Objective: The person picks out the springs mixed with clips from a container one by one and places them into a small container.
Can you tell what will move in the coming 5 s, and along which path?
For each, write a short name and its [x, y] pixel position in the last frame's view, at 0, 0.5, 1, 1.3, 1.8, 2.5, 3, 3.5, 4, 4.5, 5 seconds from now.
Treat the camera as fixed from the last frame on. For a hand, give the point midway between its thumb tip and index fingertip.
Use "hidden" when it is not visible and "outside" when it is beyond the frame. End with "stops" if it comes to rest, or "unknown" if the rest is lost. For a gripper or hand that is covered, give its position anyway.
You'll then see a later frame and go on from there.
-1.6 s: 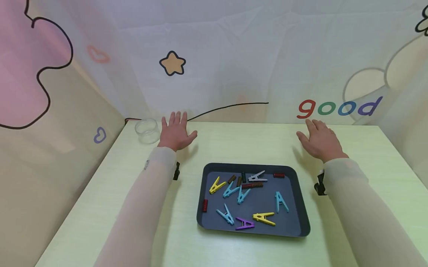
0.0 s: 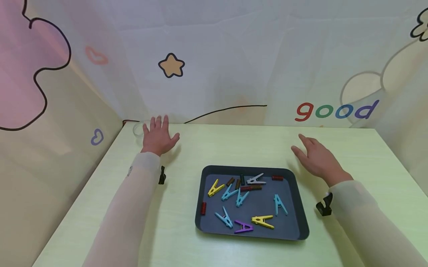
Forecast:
clear round plastic container: [138, 132] [138, 132] [138, 132] [138, 132] [138, 132] [138, 132] [138, 132] [138, 132] [150, 124] [151, 124] [155, 126]
right hand: [293, 141] [290, 144] [290, 150] [290, 153] [288, 160] [286, 165] [284, 170] [284, 174] [286, 177] stops

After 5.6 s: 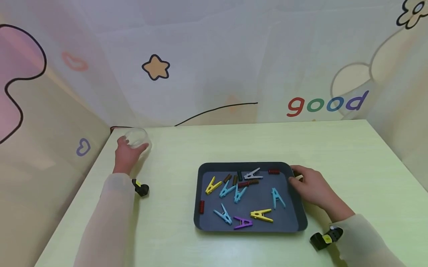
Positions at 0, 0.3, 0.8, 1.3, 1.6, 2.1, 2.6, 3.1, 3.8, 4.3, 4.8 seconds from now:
clear round plastic container: [138, 139] [140, 140] [145, 142] [150, 143] [153, 145] [158, 147] [165, 149] [171, 152] [177, 157] [181, 159] [181, 159]
dark gray tray: [249, 197] [250, 194] [250, 188] [250, 183] [250, 180] [250, 177] [249, 171] [250, 168] stops
brown spring: [253, 182] [254, 179] [253, 175] [253, 170] [253, 168] [253, 165] [253, 161] [253, 158] [254, 156] stops
red spring: [201, 207] [202, 204] [203, 197] [204, 191] [204, 189] [205, 185] [205, 181] [207, 177] stops
right hand: [285, 170] [286, 168] [285, 163] [284, 160] [283, 158] [283, 155] [282, 151] [283, 148] stops

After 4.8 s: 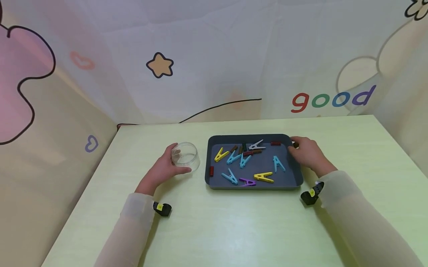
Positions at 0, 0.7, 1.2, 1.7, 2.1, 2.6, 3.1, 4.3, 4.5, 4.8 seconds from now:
right hand: [286, 142] [280, 138] [272, 138] [266, 139] [259, 143] [255, 147] [255, 151] [254, 150] [253, 148] [250, 147]

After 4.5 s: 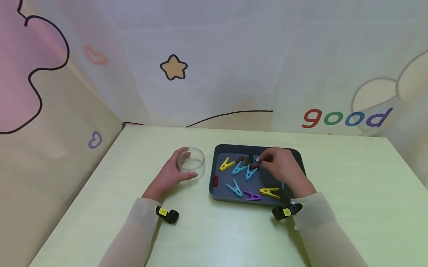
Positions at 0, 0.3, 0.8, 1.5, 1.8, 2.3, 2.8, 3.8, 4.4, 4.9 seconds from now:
brown spring: [259, 162] [257, 161] [247, 157] [232, 156] [227, 156] [218, 157] [212, 157] [203, 157] [200, 159] [201, 160]
right hand: [260, 160] [258, 158] [248, 154] [234, 154] [228, 153] [221, 155] [215, 154] [207, 154] [204, 156] [203, 157]

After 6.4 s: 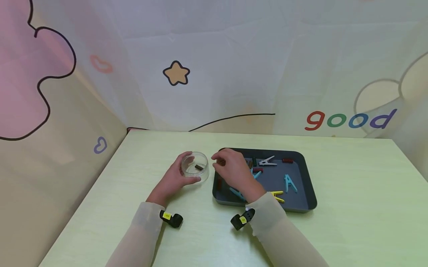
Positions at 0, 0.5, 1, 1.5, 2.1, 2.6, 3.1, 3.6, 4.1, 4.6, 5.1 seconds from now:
right hand: [215, 160] [217, 164] [218, 170] [219, 173] [219, 177] [219, 180] [219, 182] [220, 182] [220, 182] [220, 181] [221, 179]

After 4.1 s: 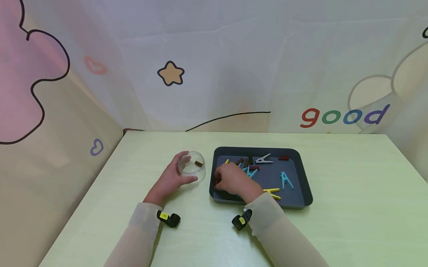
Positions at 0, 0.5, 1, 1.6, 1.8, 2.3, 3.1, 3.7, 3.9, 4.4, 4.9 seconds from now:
red spring: [216, 182] [216, 181] [217, 178] [217, 176] [217, 174] [215, 171] [211, 166] [211, 164] [210, 164] [208, 163] [206, 164]
right hand: [217, 181] [217, 180] [218, 178] [217, 174] [217, 173] [216, 170] [213, 165] [211, 163] [211, 163] stops

